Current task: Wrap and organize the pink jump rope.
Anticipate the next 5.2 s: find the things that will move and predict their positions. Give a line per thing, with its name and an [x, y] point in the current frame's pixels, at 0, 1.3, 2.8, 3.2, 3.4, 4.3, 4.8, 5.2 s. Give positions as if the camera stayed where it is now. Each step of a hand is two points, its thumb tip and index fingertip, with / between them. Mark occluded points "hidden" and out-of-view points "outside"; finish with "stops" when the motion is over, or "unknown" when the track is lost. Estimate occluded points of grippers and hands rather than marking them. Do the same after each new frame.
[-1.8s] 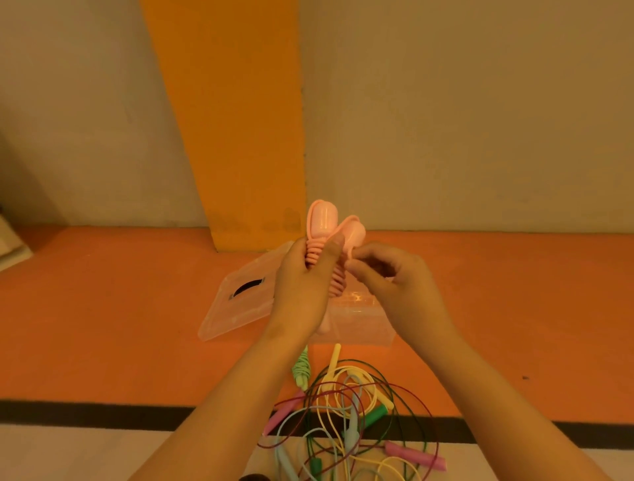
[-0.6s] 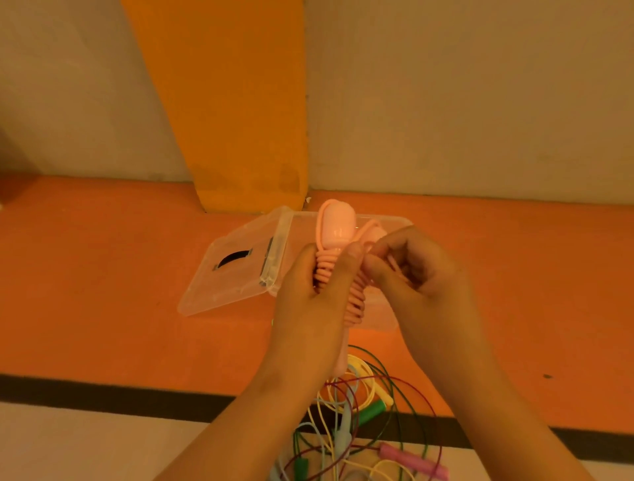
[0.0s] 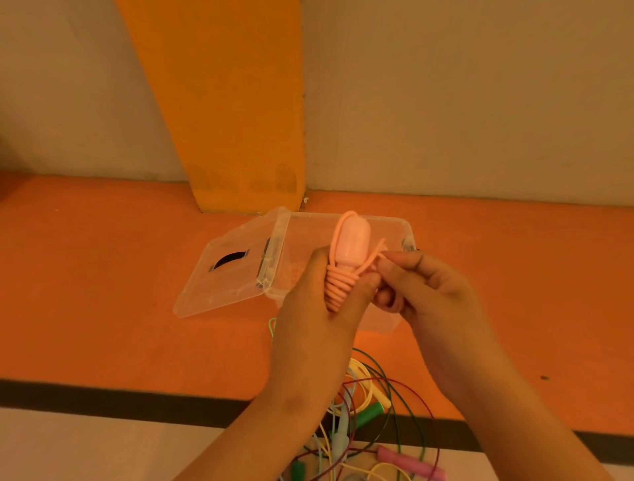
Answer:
light pink jump rope: [347, 278] [361, 278] [369, 289] [360, 297] [351, 295] [353, 290] [347, 276] [341, 280]
left hand: [382, 272]/[366, 251] [393, 278]/[380, 266] [401, 294]/[379, 284] [392, 306]/[369, 302] [373, 304]/[356, 304] [396, 295]/[356, 278] [373, 271]/[349, 265] [365, 267]/[341, 270]
right hand: [376, 266]/[372, 265] [391, 273]/[393, 271] [397, 275]/[387, 277] [404, 254]/[397, 245] [399, 258]/[390, 248] [368, 267]/[379, 235] [386, 258]/[369, 244] [372, 278]/[354, 253]

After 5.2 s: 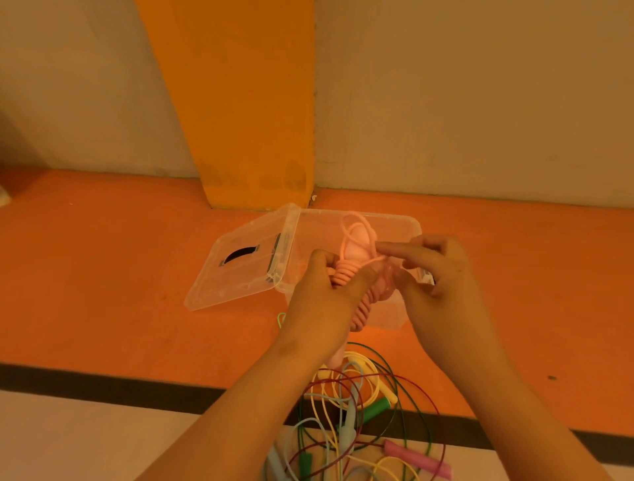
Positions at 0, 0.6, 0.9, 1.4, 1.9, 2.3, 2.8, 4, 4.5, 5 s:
light pink jump rope: [357, 272] [366, 272] [361, 270] [357, 275] [359, 272] [367, 276] [377, 291] [358, 286] [361, 293] [372, 303]
left hand: [381, 259]/[356, 262] [389, 245]/[368, 253] [388, 251]/[368, 254] [363, 244]/[364, 254] [394, 272]/[374, 259] [393, 275]/[377, 265] [411, 301]/[401, 280] [387, 301]/[348, 266] [387, 317]/[361, 288] [400, 329]/[377, 299]
right hand: [387, 270]/[372, 244] [392, 259]/[400, 254] [386, 264]/[386, 259] [377, 279]/[380, 259] [386, 284]/[382, 247] [376, 288]/[389, 225] [388, 252]/[395, 257] [371, 267]/[380, 276] [366, 268]/[373, 271] [380, 250]/[380, 258]

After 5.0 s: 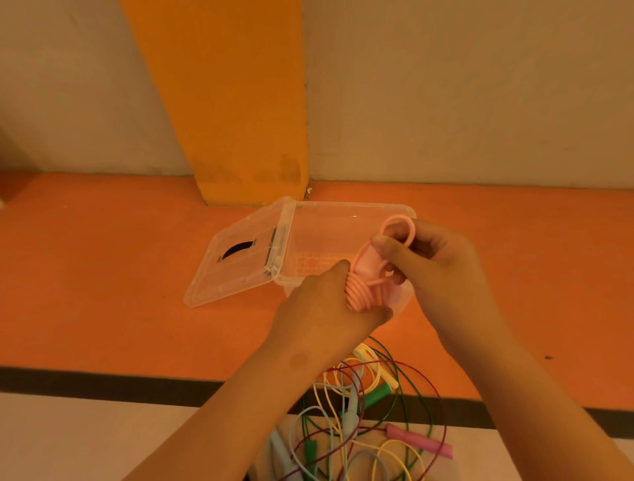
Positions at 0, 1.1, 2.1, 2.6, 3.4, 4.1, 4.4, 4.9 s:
light pink jump rope: [367, 288] [381, 293] [385, 321] [377, 316] [382, 318] [383, 340] [386, 344] [381, 320]
left hand: [394, 312]/[372, 284] [411, 312]/[388, 259] [418, 340]/[395, 272] [405, 323]/[376, 282] [374, 266]/[373, 284] [374, 260]/[388, 278] [377, 267]/[390, 282] [376, 262]/[379, 246]
right hand: [372, 236]/[372, 243] [380, 234]/[385, 219] [387, 272]/[400, 237] [358, 277]/[360, 266] [374, 269]/[378, 260] [384, 282]/[387, 274] [387, 289]/[379, 274] [380, 274]/[388, 267]

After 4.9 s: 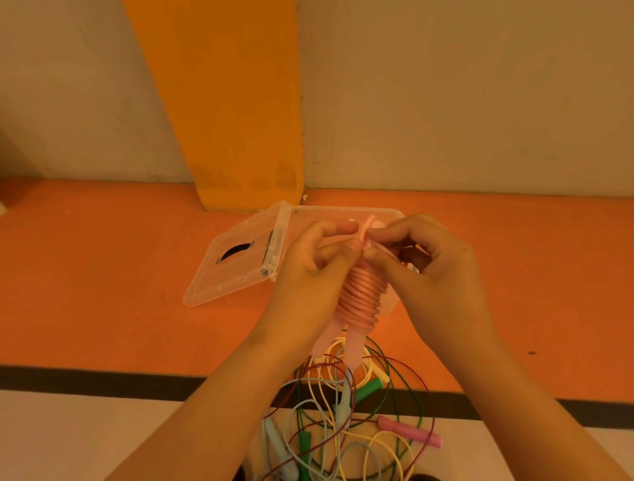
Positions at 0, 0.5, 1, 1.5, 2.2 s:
light pink jump rope: [363, 290] [368, 299] [373, 270] [388, 251] [379, 277]
left hand: [359, 241]/[361, 229] [353, 250]/[362, 256] [344, 242]/[355, 251] [347, 247]/[358, 257] [356, 238]/[349, 250]
right hand: [362, 252]/[367, 243] [358, 257]/[356, 247] [354, 254]/[366, 234] [364, 246]/[379, 225] [370, 232]/[367, 230]

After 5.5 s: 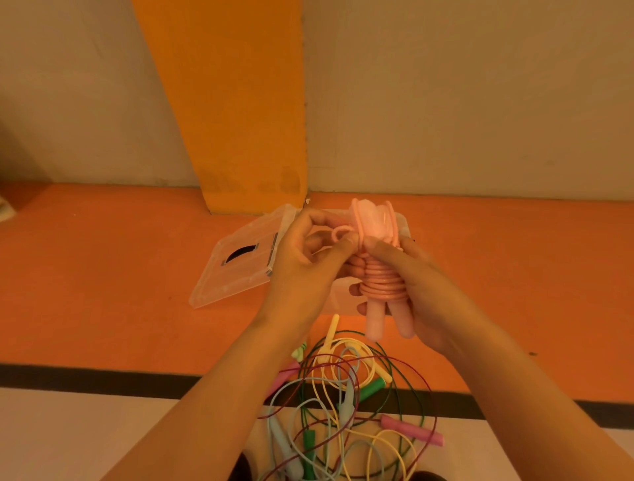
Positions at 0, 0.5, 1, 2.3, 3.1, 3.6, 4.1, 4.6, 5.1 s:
light pink jump rope: [380, 268] [385, 272] [374, 253] [396, 225] [362, 246] [338, 240] [311, 265] [289, 277] [276, 317]
left hand: [354, 235]/[351, 229] [358, 244]/[357, 236] [331, 229]/[347, 225] [349, 243]/[350, 249] [339, 244]/[328, 228] [352, 241]/[344, 226] [317, 274]/[317, 256] [289, 285]/[293, 274] [275, 321]/[271, 316]
right hand: [360, 241]/[358, 236] [363, 248]/[361, 236] [370, 235]/[365, 224] [370, 242]/[390, 218] [339, 267]/[363, 225] [354, 250]/[366, 229] [309, 283]/[303, 278] [288, 290]/[289, 291] [276, 324]/[277, 323]

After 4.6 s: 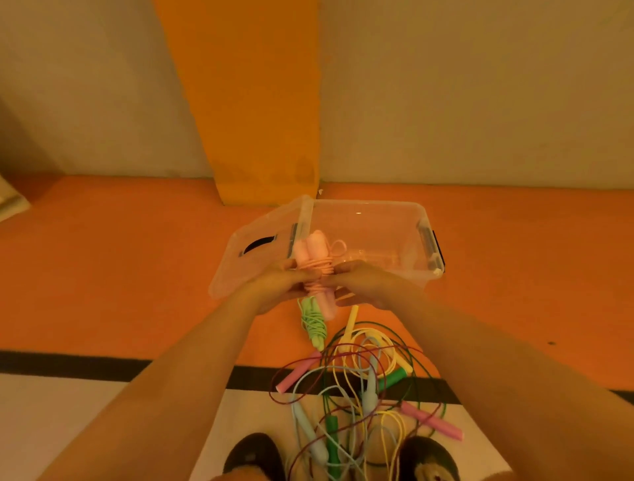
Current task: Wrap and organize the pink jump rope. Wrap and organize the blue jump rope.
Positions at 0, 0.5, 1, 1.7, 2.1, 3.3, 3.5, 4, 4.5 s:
light pink jump rope: [317, 269] [296, 306] [287, 314] [287, 321] stops
light blue jump rope: [369, 400] [369, 400] [369, 400] [369, 400] [369, 400] [354, 388] [340, 372] [322, 319] [358, 273]
left hand: [319, 276]/[321, 265] [296, 312]/[292, 307] [285, 324]/[277, 317] [305, 336]/[300, 328] [324, 350]/[318, 342] [370, 388]/[360, 374] [353, 374]/[349, 363] [336, 316]/[338, 304] [387, 255]/[383, 216]
right hand: [318, 281]/[319, 282] [297, 315]/[299, 314] [293, 324]/[293, 315] [315, 330]/[312, 324] [353, 348]/[348, 343] [373, 362]/[365, 361] [363, 348]/[354, 347] [352, 279]/[352, 283] [375, 241]/[353, 268]

